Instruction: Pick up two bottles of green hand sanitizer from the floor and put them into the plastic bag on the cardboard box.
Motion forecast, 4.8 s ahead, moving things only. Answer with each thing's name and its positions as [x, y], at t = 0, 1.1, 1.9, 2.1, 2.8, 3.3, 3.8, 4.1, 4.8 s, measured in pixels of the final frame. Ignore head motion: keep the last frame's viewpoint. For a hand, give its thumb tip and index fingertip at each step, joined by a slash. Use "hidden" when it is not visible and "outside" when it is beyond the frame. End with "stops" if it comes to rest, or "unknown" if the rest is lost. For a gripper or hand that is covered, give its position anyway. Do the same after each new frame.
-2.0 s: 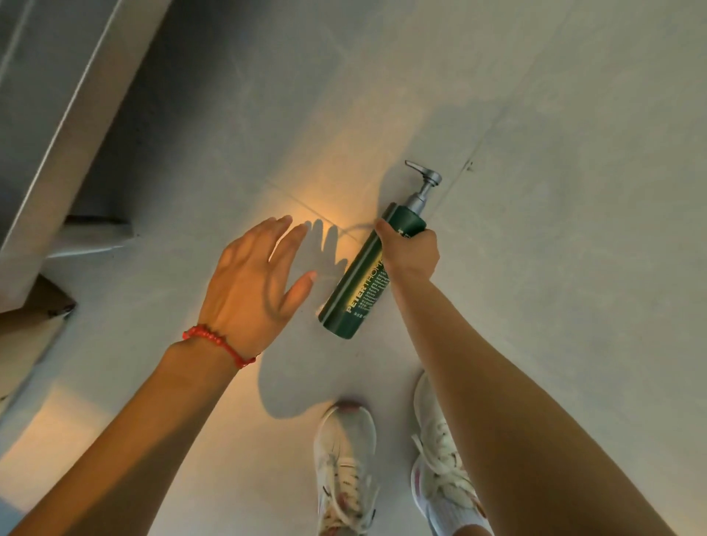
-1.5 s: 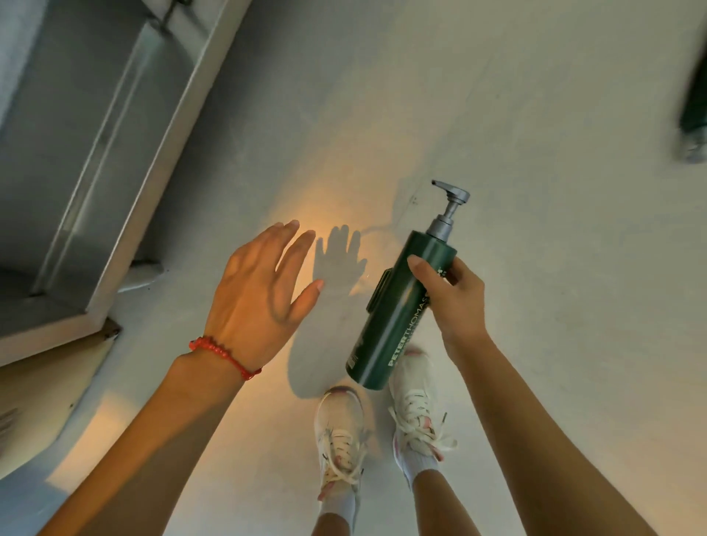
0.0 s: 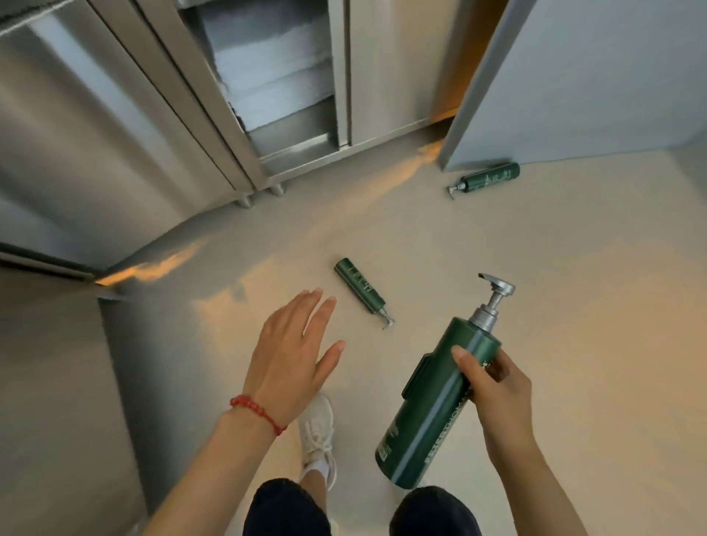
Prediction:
green pump bottle: [440, 398] [424, 335] [399, 332] [402, 333] [469, 303] outside hidden hidden hidden
green pump bottle: [361, 287] [358, 289] [348, 290] [354, 288] [380, 284] [448, 265] [680, 457] outside outside
left hand: [341, 335]/[327, 306] [379, 284]/[384, 274] [371, 284]/[365, 278] [376, 282]/[373, 278] [418, 258]/[418, 253] [529, 219]/[540, 207] outside unknown
right hand: [452, 351]/[457, 341] [432, 333]/[439, 334] [410, 331]/[414, 332] [412, 331]/[417, 332] [478, 303]/[488, 304] [688, 313]/[695, 315] unknown

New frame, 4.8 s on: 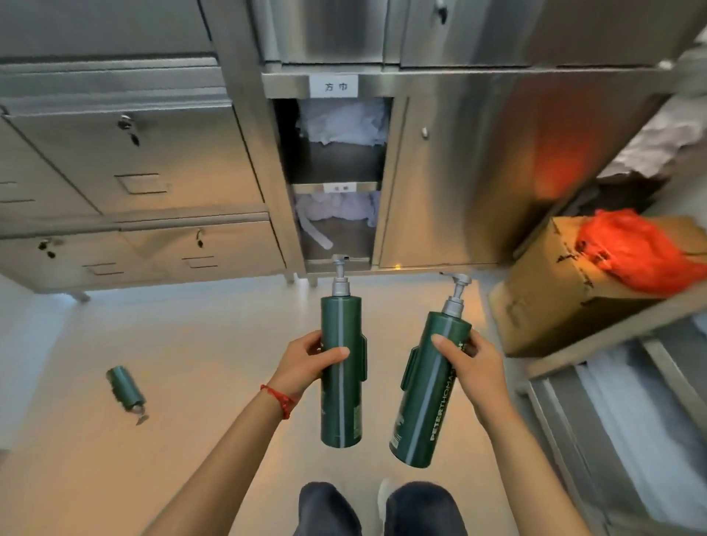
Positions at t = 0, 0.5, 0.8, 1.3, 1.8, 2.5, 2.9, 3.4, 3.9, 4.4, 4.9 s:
green pump bottle: [430, 386] [574, 322] [612, 268] [649, 197] outside outside [701, 234] [698, 236] [700, 230] [702, 225] [697, 226]
green pump bottle: [341, 369] [487, 286] [541, 235] [594, 177] [655, 176] [679, 203] [669, 224] [671, 226] [682, 214] [680, 215] [681, 208]
left hand: [347, 350]/[344, 333] [500, 272]/[497, 259] [556, 225]/[552, 211] [606, 175]/[616, 160] [664, 175]/[676, 163] [683, 209]/[692, 194] [665, 229]/[676, 218] [666, 230]/[682, 219] [681, 220]/[702, 203] [688, 210]/[690, 204] [672, 190]/[676, 187]
right hand: [431, 338]/[439, 331] [584, 283]/[597, 278] [623, 238]/[641, 232] [662, 184]/[689, 176] outside [702, 216]/outside [686, 229]/outside [681, 232]/outside [690, 227]/outside [701, 221]/outside [696, 225]/outside

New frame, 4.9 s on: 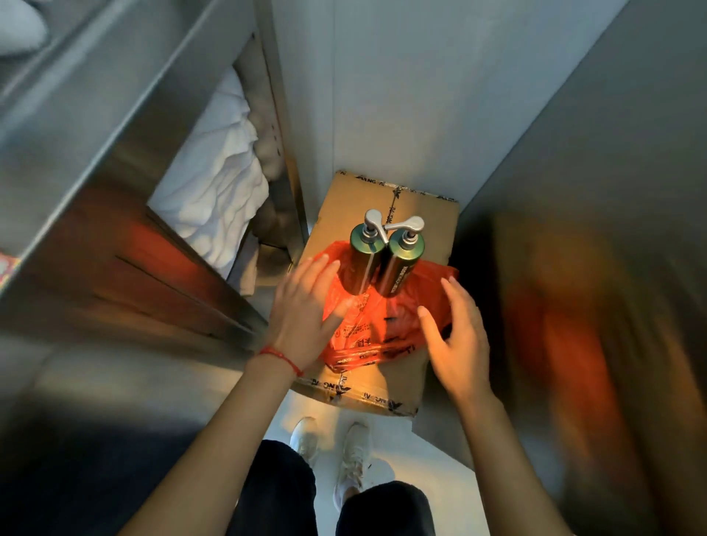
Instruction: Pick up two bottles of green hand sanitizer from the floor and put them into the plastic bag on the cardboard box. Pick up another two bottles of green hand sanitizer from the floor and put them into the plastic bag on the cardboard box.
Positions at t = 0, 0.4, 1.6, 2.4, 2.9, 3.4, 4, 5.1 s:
left hand: [348, 295]/[335, 260] [357, 366]/[357, 319] outside unknown
right hand: [421, 310]/[442, 278] [427, 404]/[457, 368] outside unknown

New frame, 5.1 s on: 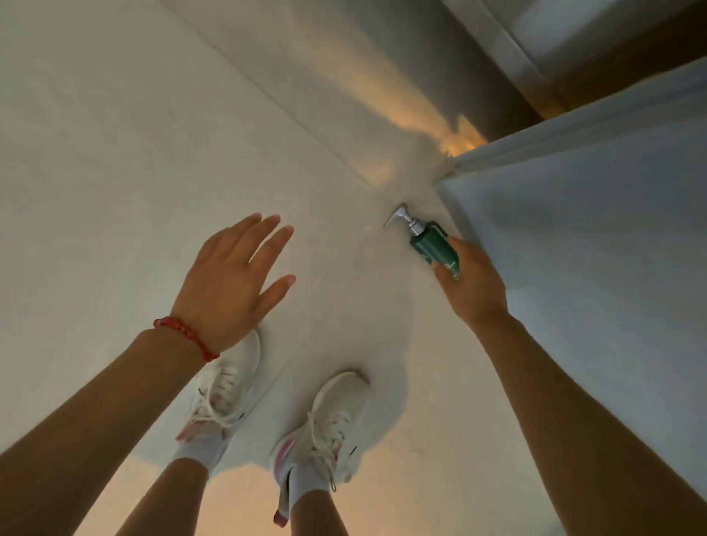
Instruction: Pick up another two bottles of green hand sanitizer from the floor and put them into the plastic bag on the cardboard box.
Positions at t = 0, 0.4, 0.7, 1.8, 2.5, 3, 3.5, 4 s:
green pump bottle: [444, 255] [434, 246] [393, 305] hidden hidden hidden hidden hidden
left hand: [300, 268]/[282, 237] [301, 287]/[291, 257] [297, 276]/[287, 244] unknown
right hand: [435, 261]/[447, 241] [407, 254]/[424, 232] [379, 254]/[386, 253] unknown

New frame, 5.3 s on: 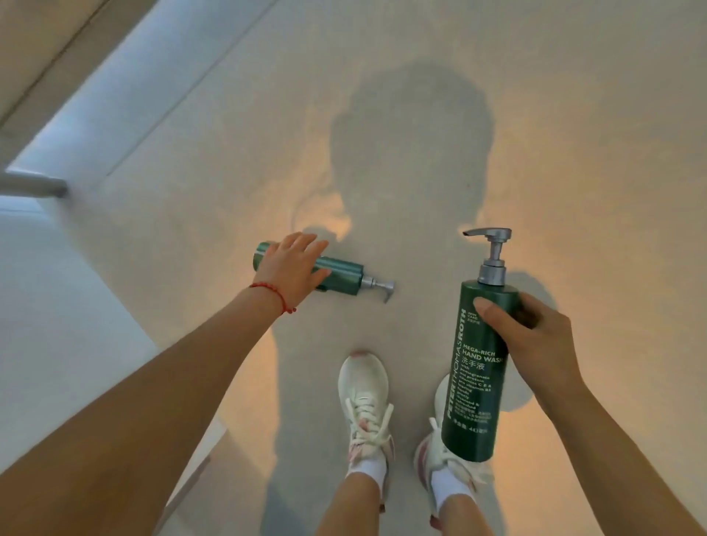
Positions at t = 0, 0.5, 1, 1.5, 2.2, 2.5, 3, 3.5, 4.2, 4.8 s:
green pump bottle: [479, 369] [451, 365] [450, 357] [481, 398] hidden hidden hidden hidden hidden hidden
green pump bottle: [312, 270] [315, 298] [335, 313] [349, 345] hidden hidden hidden hidden hidden hidden
left hand: [327, 266]/[323, 237] [322, 283]/[311, 276] [360, 296]/[349, 280] [355, 297]/[352, 293] unknown
right hand: [474, 299]/[481, 297] [444, 315]/[450, 312] [443, 307]/[446, 304] [478, 326]/[483, 326] unknown

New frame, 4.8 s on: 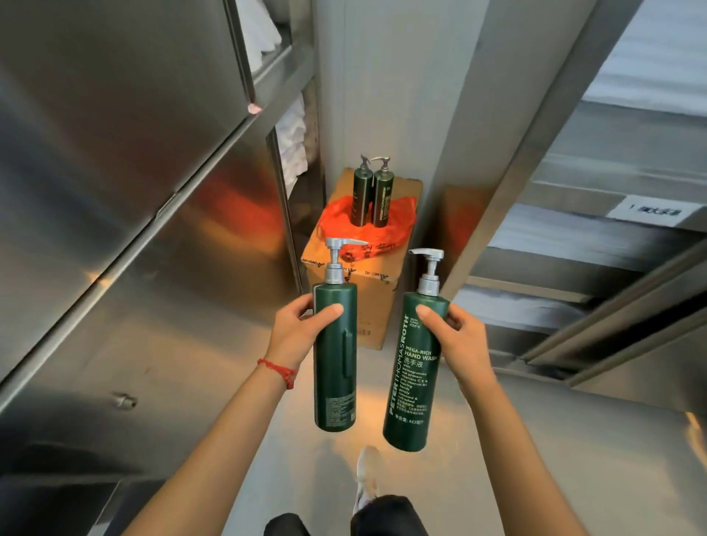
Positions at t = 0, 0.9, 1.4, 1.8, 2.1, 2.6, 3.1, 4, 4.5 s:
green pump bottle: [416, 369] [395, 191] [387, 181] [387, 187] [386, 195] [385, 205] stops
green pump bottle: [335, 355] [350, 187] [356, 181] [363, 193] [365, 198] [364, 205] stops
left hand: [340, 306]/[337, 296] [356, 173]/[348, 154] [362, 180]/[352, 159] [367, 193]/[358, 182] [369, 200]/[361, 187] [368, 207]/[361, 193] [367, 205]/[359, 191] [345, 207]/[339, 195] [321, 212]/[316, 211]
right hand: [415, 309]/[418, 307] [391, 167]/[403, 155] [380, 173]/[398, 163] [377, 186]/[392, 168] [376, 198]/[390, 177] [375, 207]/[389, 187] [374, 205]/[388, 188] [390, 206]/[401, 194] [402, 203]/[411, 198]

